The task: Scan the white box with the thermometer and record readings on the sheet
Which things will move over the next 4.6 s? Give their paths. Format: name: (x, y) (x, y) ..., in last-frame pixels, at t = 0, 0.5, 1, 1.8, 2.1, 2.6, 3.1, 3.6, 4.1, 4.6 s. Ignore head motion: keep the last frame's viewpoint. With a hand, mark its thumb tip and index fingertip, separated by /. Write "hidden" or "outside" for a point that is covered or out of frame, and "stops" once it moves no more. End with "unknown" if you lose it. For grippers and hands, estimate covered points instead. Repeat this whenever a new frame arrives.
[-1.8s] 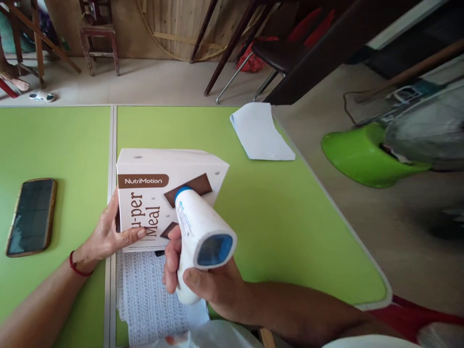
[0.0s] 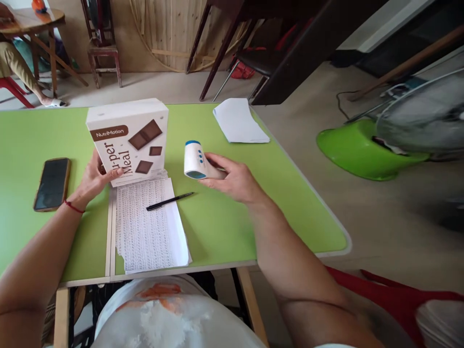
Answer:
black pen: (170, 201) (170, 201) (197, 177) stops
left hand: (124, 172)/(114, 148) (121, 168)/(110, 152) (150, 197)/(154, 195) (168, 209)/(169, 194) (167, 210)/(169, 194) unknown
right hand: (198, 181)/(196, 157) (200, 179)/(195, 163) (194, 183)/(193, 185) (177, 179)/(180, 183) (176, 179)/(179, 184) (176, 180)/(179, 185) (177, 180)/(180, 185) stops

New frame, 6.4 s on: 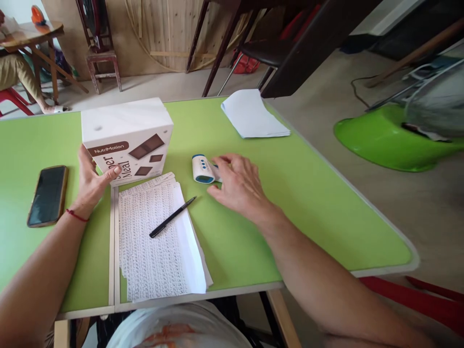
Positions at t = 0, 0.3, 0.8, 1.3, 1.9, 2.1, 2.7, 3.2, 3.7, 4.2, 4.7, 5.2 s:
white NutriMotion box: (128, 144) (126, 142) (151, 169) (156, 173) (153, 173) (156, 174) (155, 173) (156, 171) (133, 142) (136, 137) stops
white and blue infrared thermometer: (205, 170) (207, 168) (212, 193) (184, 197) (183, 198) (184, 198) (184, 199) (189, 197) (197, 172) stops
black pen: (173, 217) (173, 217) (173, 217) (173, 217) (173, 217) (173, 217) (173, 217) (173, 217) (173, 217) (173, 217) (184, 178) (197, 182)
left hand: (123, 169)/(101, 144) (124, 167)/(108, 147) (141, 182)/(137, 172) (146, 186)/(137, 170) (147, 187)/(138, 171) (148, 187)/(138, 169) (146, 203)/(141, 176) (147, 204)/(140, 173) (132, 176)/(115, 152) (121, 176)/(97, 159) (168, 219)/(171, 216) (176, 233)/(180, 209)
right hand: (212, 183)/(210, 161) (213, 180)/(212, 168) (195, 220)/(189, 203) (170, 215)/(165, 199) (170, 216)/(167, 208) (168, 216)/(167, 208) (168, 218)/(166, 205) (176, 219)/(172, 202) (198, 184)/(200, 166) (206, 179)/(201, 168) (204, 189)/(204, 189) (191, 189)/(194, 191)

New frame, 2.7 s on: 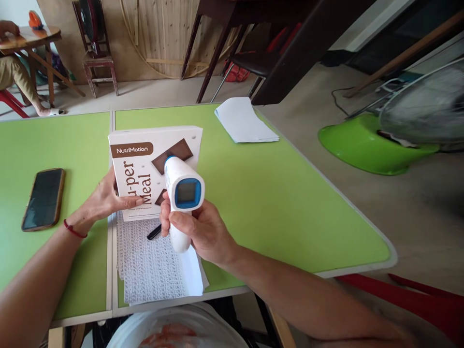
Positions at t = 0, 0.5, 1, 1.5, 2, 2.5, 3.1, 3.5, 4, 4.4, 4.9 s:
white NutriMotion box: (153, 174) (154, 172) (132, 143) (135, 139) stops
white and blue infrared thermometer: (182, 197) (188, 195) (193, 174) stops
black pen: (155, 232) (155, 232) (155, 232) (155, 232) (183, 177) (197, 183) (194, 184) (196, 185) (197, 185) stops
left hand: (145, 203)/(140, 177) (145, 204)/(139, 174) (131, 177)/(114, 154) (119, 177)/(96, 159) (166, 219)/(169, 216) (174, 234)/(177, 210) stops
right hand: (166, 216)/(165, 205) (175, 217)/(171, 201) (194, 186)/(197, 168) (202, 180)/(197, 170) (201, 190)/(201, 190) (188, 190)/(191, 192) (186, 191)/(189, 195) (186, 192)/(190, 197) stops

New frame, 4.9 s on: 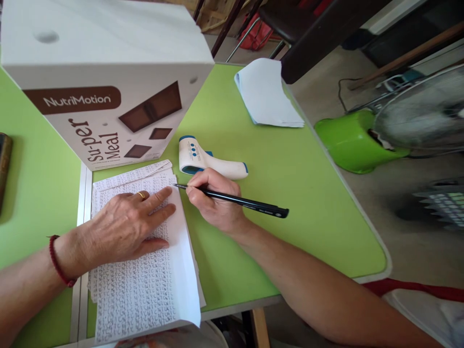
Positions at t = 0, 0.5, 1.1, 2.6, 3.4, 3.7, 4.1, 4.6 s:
white NutriMotion box: (112, 92) (112, 92) (112, 92) hidden (150, 161) (152, 159) stops
white and blue infrared thermometer: (204, 161) (204, 161) (204, 161) (204, 161) hidden (215, 212) (205, 208) (202, 207)
black pen: (231, 199) (235, 197) (236, 197) (133, 233) stops
right hand: (190, 187)/(196, 196) (192, 185)/(196, 193) (193, 185)/(199, 193) (202, 189)/(193, 176) unknown

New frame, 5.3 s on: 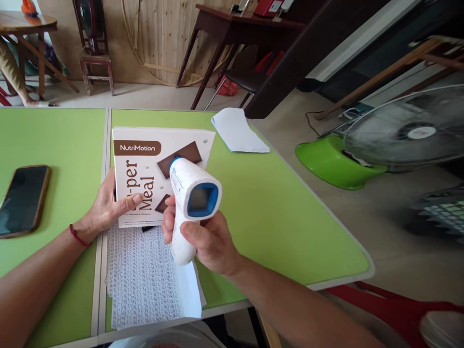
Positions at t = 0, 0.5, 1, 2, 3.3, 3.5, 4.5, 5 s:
white NutriMotion box: (159, 178) (159, 178) (162, 176) (136, 142) stops
white and blue infrared thermometer: (191, 204) (190, 204) (190, 205) (192, 177) (199, 178) stops
black pen: (148, 228) (148, 228) (148, 228) (148, 228) (215, 203) stops
left hand: (143, 196)/(137, 171) (143, 197)/(137, 173) (143, 195)/(135, 171) (126, 171)/(115, 152) (176, 255)/(171, 219) stops
right hand: (177, 225)/(172, 218) (174, 230)/(170, 213) (174, 236)/(169, 213) (200, 186)/(199, 176) (185, 200)/(189, 206) stops

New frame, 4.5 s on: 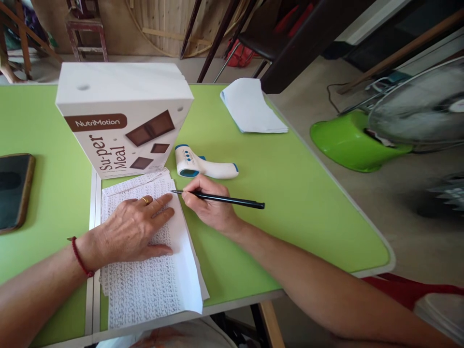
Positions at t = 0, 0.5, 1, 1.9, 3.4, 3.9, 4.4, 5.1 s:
white NutriMotion box: (125, 124) (125, 124) (125, 124) (125, 124) (125, 124) (125, 126) (106, 104) (148, 153)
black pen: (219, 198) (221, 197) (221, 198) (224, 196) (170, 221) (172, 214) stops
handwritten record sheet: (151, 250) (151, 250) (151, 250) (151, 250) (151, 250) (151, 250) (150, 241) (151, 249)
left hand: (171, 250)/(169, 212) (172, 249)/(170, 213) (171, 250)/(169, 213) (172, 248)/(170, 212) (130, 193)/(129, 192) (126, 161)/(104, 137) (116, 158)/(98, 137) (137, 181)/(116, 153)
right hand: (184, 192)/(190, 198) (186, 191)/(191, 198) (187, 191)/(193, 199) (189, 189)/(194, 196) (192, 205)/(185, 208) (173, 253)/(167, 223) (167, 285)/(153, 225) (193, 180)/(193, 160)

